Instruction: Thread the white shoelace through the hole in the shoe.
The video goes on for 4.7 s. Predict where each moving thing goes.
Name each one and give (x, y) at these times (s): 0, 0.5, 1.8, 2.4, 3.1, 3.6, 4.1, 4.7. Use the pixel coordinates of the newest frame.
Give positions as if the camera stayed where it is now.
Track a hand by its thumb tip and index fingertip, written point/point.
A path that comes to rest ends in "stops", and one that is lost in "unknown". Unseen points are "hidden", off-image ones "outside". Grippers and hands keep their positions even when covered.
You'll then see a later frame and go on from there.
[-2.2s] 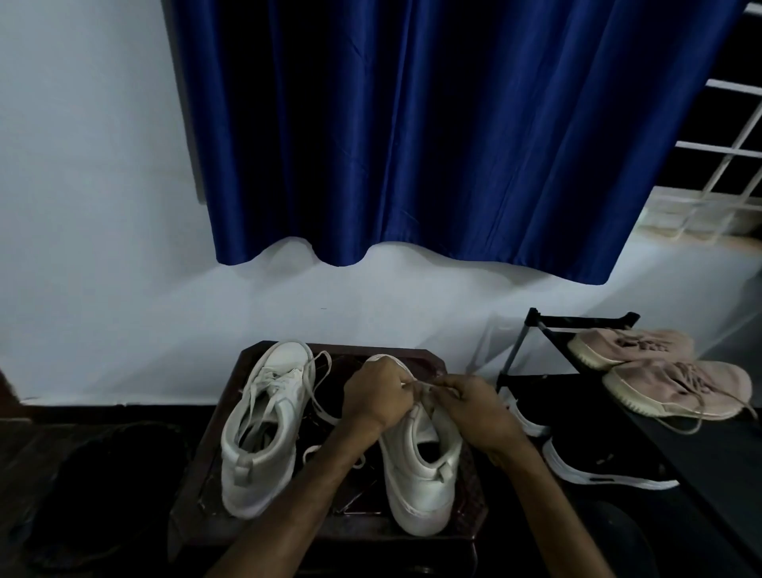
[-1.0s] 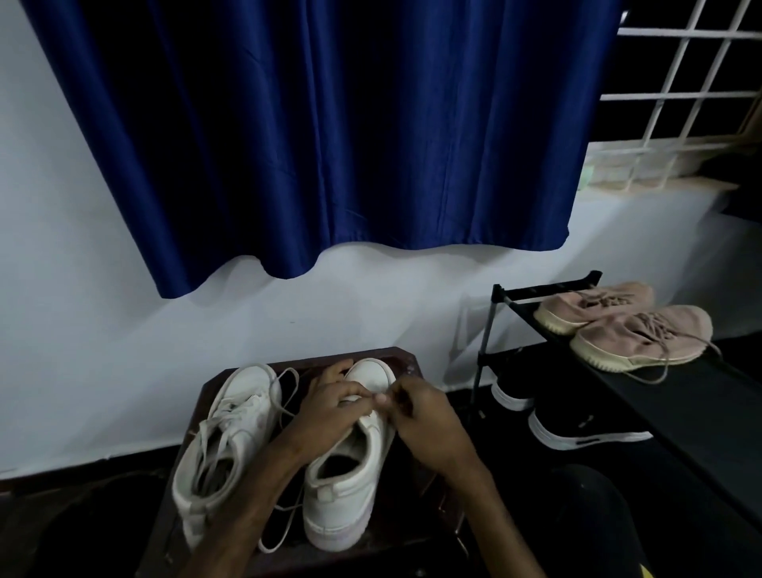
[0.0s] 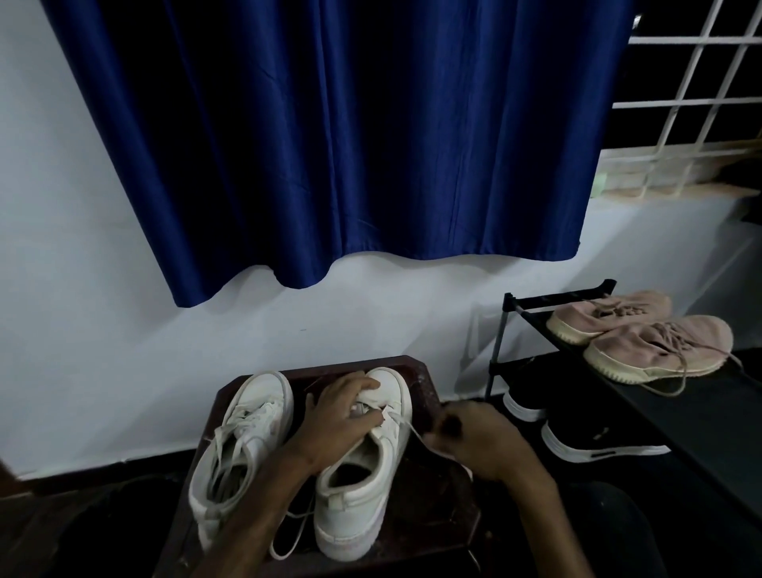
white shoelace: (412, 429) (410, 430) (411, 446) (410, 433) (401, 419) (382, 415) (391, 413) (397, 412)
left hand: (378, 416)/(386, 385) (380, 416)/(379, 379) (383, 417)/(374, 381) (388, 422)/(379, 385) (383, 423)/(382, 391) (371, 416)/(371, 394) (354, 418)/(352, 395) (346, 417)/(359, 391)
right hand: (422, 437)/(437, 442) (403, 421)/(420, 425) (436, 471)/(433, 466) (418, 435)/(421, 447) (397, 410)/(410, 432) (391, 408)/(398, 408) (402, 399)/(411, 406) (406, 411)/(412, 416)

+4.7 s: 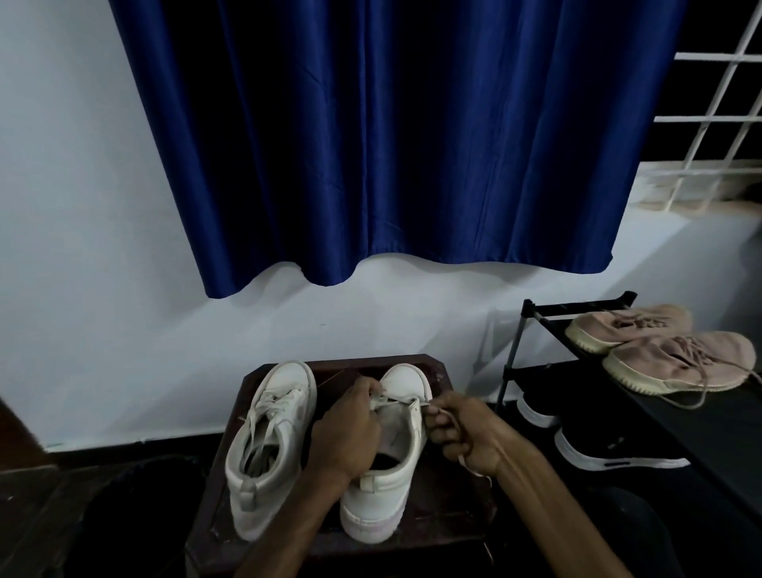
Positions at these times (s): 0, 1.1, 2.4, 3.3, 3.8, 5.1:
white sneaker: (387, 455) (398, 443) (401, 444) (403, 450) (403, 450) (397, 438)
white shoelace: (419, 405) (385, 393) (386, 393) (428, 286) (455, 367) (379, 393)
left hand: (371, 407)/(383, 383) (359, 407)/(367, 423) (367, 386)/(368, 390) (441, 281)/(462, 302) (350, 309)/(371, 319) (382, 388)/(374, 407)
right hand: (428, 405)/(434, 410) (398, 388)/(410, 402) (408, 391)/(410, 397) (425, 214)/(416, 186) (487, 294)/(485, 276) (381, 385)/(389, 395)

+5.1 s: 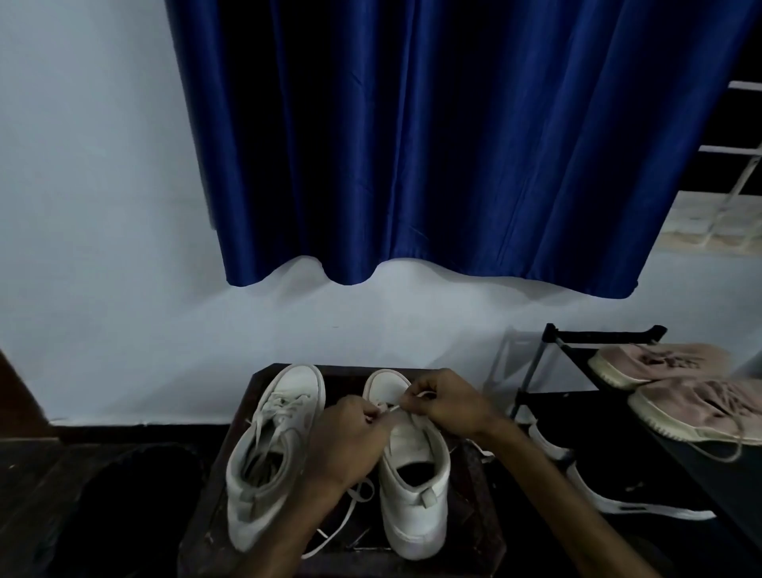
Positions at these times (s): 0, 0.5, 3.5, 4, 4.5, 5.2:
white sneaker: (410, 462) (407, 465) (400, 488) (403, 483) stops
white shoelace: (393, 410) (372, 416) hidden (292, 523) (337, 449) (356, 450)
left hand: (397, 406)/(386, 424) (366, 421)/(373, 429) unknown
right hand: (394, 401)/(402, 412) (385, 401)/(386, 407) (383, 408)/(391, 397) (312, 522)/(323, 473) (349, 296)/(360, 295) (368, 322)/(361, 319)

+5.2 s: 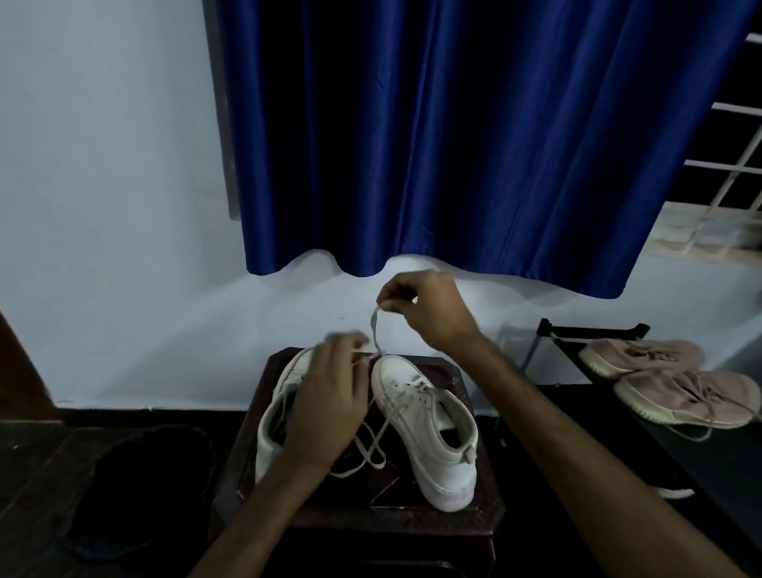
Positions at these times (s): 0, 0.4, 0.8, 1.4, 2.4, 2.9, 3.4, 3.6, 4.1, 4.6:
white sneaker: (429, 431) (429, 431) (448, 430) (454, 428) (417, 429) (428, 430) stops
white shoelace: (375, 417) (382, 425) (426, 379) (436, 383) (431, 391) (440, 408) (447, 417) (445, 407) (439, 401) (450, 414)
left hand: (366, 355)/(370, 341) (398, 355)/(407, 365) (428, 379)/(430, 389) (437, 382)/(426, 397) (427, 377)/(423, 383) (431, 398)/(427, 394) (436, 399)/(433, 397) (446, 397)/(433, 399) (449, 404)/(435, 369) (452, 402)/(414, 354)
right hand: (387, 305)/(381, 302) (422, 349)/(421, 345) (440, 380)/(447, 397) (456, 379)/(463, 400) (428, 393)/(429, 397) (461, 425)/(460, 427) (474, 453)/(485, 459) (435, 393)/(441, 399) (437, 399)/(446, 407) (436, 397)/(446, 403)

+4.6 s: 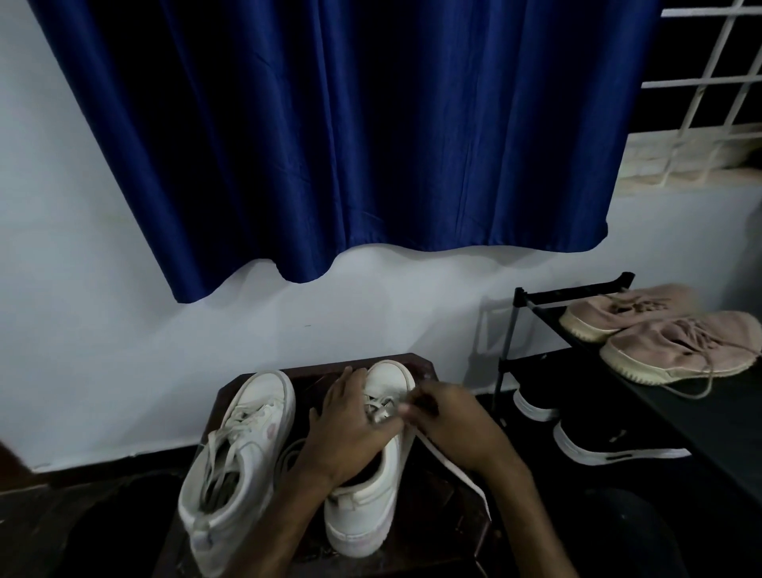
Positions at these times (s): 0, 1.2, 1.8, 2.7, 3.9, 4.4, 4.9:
white shoelace: (412, 427) (400, 424) (390, 410) (366, 399) (383, 405) (413, 418) (338, 400)
left hand: (404, 419)/(368, 362) (402, 419)/(371, 379) (401, 414)/(371, 387) (328, 375)/(341, 399) (386, 312)/(389, 335) (350, 365)/(350, 347) (301, 465)/(308, 464)
right hand: (393, 411)/(407, 414) (417, 433)/(412, 435) (400, 417)/(401, 430) (405, 374)/(410, 384) (410, 300)/(392, 311) (443, 386)/(444, 395) (428, 440)/(423, 437)

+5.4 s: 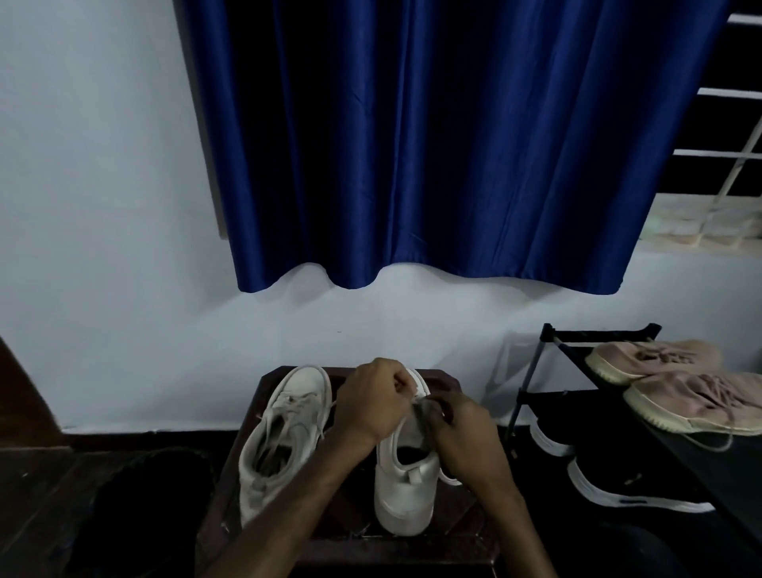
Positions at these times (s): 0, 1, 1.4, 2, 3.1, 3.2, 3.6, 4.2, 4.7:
white sneaker: (406, 453) (421, 454) (418, 457) (391, 457) stops
white shoelace: (417, 398) (429, 403) (430, 406) (421, 408) (440, 448) (438, 445) (437, 451) (442, 456) (443, 462)
left hand: (410, 385)/(412, 390) (423, 394)/(419, 405) (431, 393)/(425, 395) (405, 404)/(411, 406) (412, 419)/(404, 399) (411, 417)/(397, 389) (411, 417)/(389, 388) (411, 417)/(386, 389) (404, 417)/(379, 383)
right hand: (426, 402)/(422, 407) (453, 420)/(438, 415) (446, 411)/(436, 420) (419, 414)/(422, 418) (453, 477)/(466, 497) (446, 451)/(456, 464) (442, 463)/(443, 461) (472, 496)/(472, 490) (464, 508)/(472, 505)

